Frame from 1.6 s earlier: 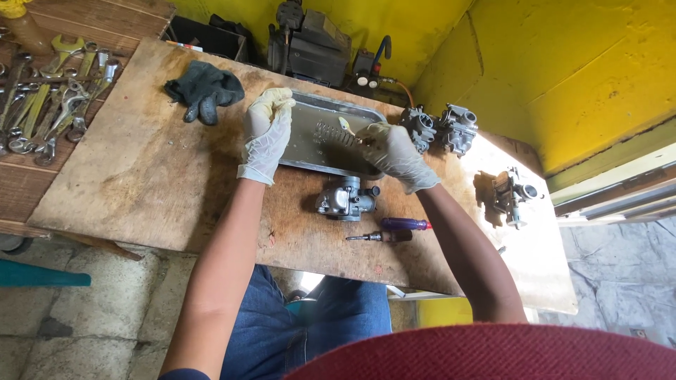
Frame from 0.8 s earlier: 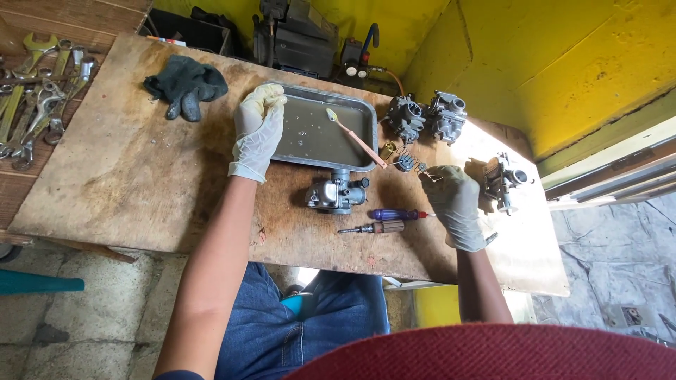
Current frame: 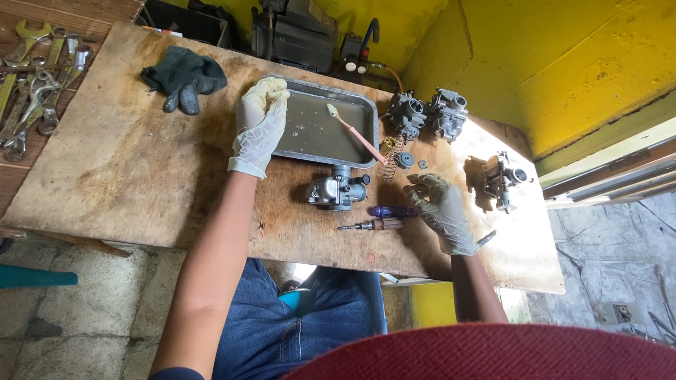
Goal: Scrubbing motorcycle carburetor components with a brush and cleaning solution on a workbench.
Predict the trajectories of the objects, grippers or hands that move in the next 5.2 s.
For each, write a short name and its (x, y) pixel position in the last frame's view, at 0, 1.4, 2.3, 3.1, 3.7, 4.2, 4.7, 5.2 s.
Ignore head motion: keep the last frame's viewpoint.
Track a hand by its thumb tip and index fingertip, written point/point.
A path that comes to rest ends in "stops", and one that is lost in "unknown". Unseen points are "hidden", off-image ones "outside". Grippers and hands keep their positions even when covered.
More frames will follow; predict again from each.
silver carburetor body: (336, 189) (325, 192) (321, 186) stops
brown-handled screwdriver: (373, 225) (373, 225) (373, 225) (373, 225) (373, 225) (375, 219) (386, 218) (384, 216)
left hand: (289, 97)/(288, 87) (296, 102)/(299, 89) (319, 119)/(315, 101) (327, 134)/(326, 115) (329, 135)/(328, 117) (329, 135)/(330, 117) (338, 130)/(338, 115) (342, 145)/(355, 133)
right hand: (404, 196)/(403, 181) (343, 200)/(344, 182) (321, 199)/(328, 166) (405, 217)/(406, 207) (470, 208)/(467, 207) (403, 238)/(407, 223) (400, 210)/(404, 197) (380, 210)/(394, 191)

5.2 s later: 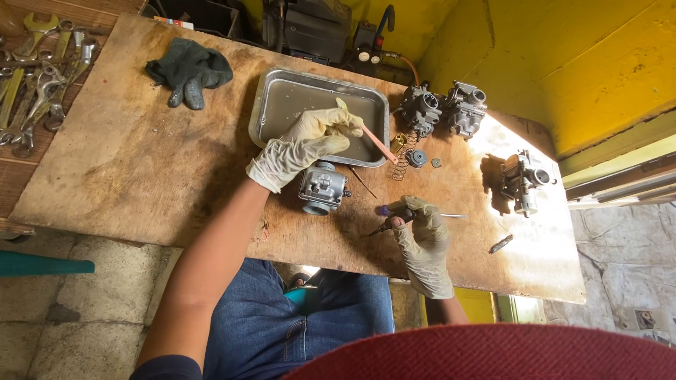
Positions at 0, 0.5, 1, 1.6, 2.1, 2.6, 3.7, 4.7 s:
brown-handled screwdriver: (390, 222) (384, 186) (368, 179) (359, 182) (352, 183) (344, 184) (343, 185) (352, 179)
left hand: (345, 146)/(360, 132) (345, 213)/(376, 163) (333, 226)/(358, 188) (337, 217)/(358, 187) (348, 214)/(365, 195) (334, 205)/(350, 191) (340, 211)/(346, 196) (335, 204)/(353, 192)
right hand: (385, 216)/(400, 196) (407, 176)/(430, 156) (375, 173)/(396, 151) (365, 172)/(382, 154) (334, 145)/(334, 184) (338, 173)/(364, 155) (332, 194)/(347, 155) (362, 166)/(357, 144)

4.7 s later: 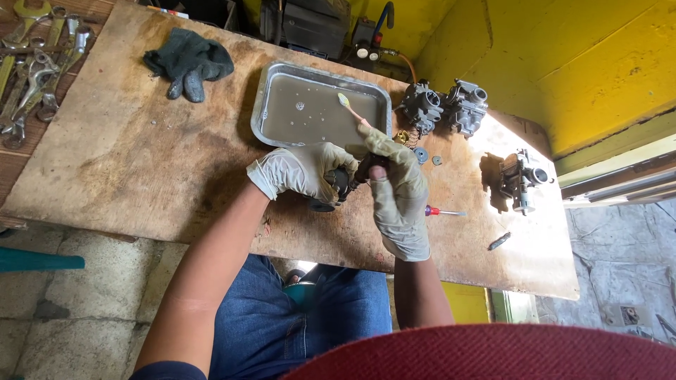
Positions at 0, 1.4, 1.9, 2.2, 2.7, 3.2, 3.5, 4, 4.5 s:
brown-handled screwdriver: (362, 172) (363, 182) (356, 193) (364, 187) (364, 199) (361, 195) (361, 195) (386, 186) hidden
left hand: (339, 198)/(356, 186) (335, 197)/(349, 187) (347, 204)/(366, 178) (343, 201)/(359, 176) (344, 203)/(355, 174) (339, 210)/(354, 177) (341, 205)/(353, 171) stops
right hand: (372, 159)/(367, 137) (369, 176)/(381, 149) (353, 185)/(363, 156) (375, 169)/(382, 145) (365, 175)/(369, 152) (366, 169)/(372, 159) (352, 178)/(358, 158) (404, 174)/(397, 158) (342, 193)/(346, 187)

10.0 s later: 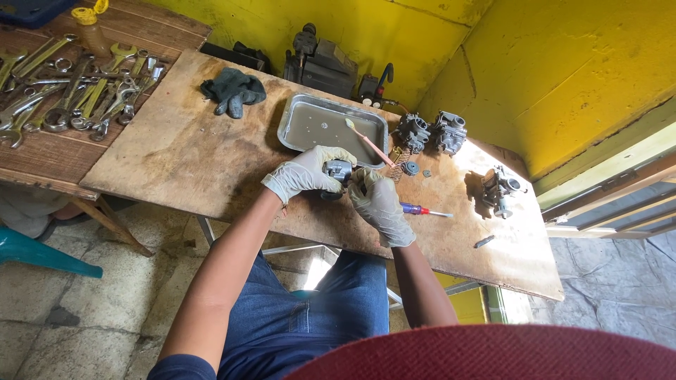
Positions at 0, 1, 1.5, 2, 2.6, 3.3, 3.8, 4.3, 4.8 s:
right hand: (349, 187)/(349, 183) (350, 186)/(350, 181) (347, 186)/(349, 183) (350, 187)/(350, 183) (347, 184)/(348, 182) (348, 183)/(348, 181) (348, 185)/(350, 183) (349, 182)/(348, 178) (373, 135)/(374, 133)

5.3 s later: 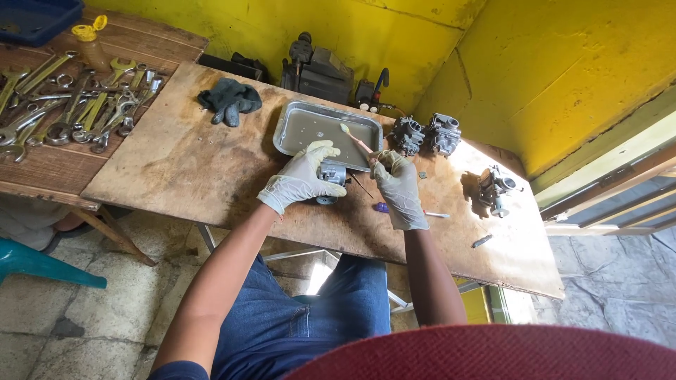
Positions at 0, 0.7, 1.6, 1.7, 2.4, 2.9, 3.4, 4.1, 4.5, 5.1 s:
brown-handled screwdriver: (375, 169) (384, 181) (367, 172) (363, 172) (356, 174) (358, 170) (359, 169) stops
left hand: (342, 198)/(340, 154) (339, 194)/(350, 169) (335, 195)/(353, 178) stops
right hand: (367, 159)/(367, 157) (383, 147)/(382, 151) (382, 131)/(378, 155) (379, 127)/(373, 153) (359, 120)/(365, 144) (365, 142)/(362, 135) (360, 147)/(364, 132) (354, 155)/(364, 133) (367, 149)/(369, 131) (370, 147)/(360, 135)

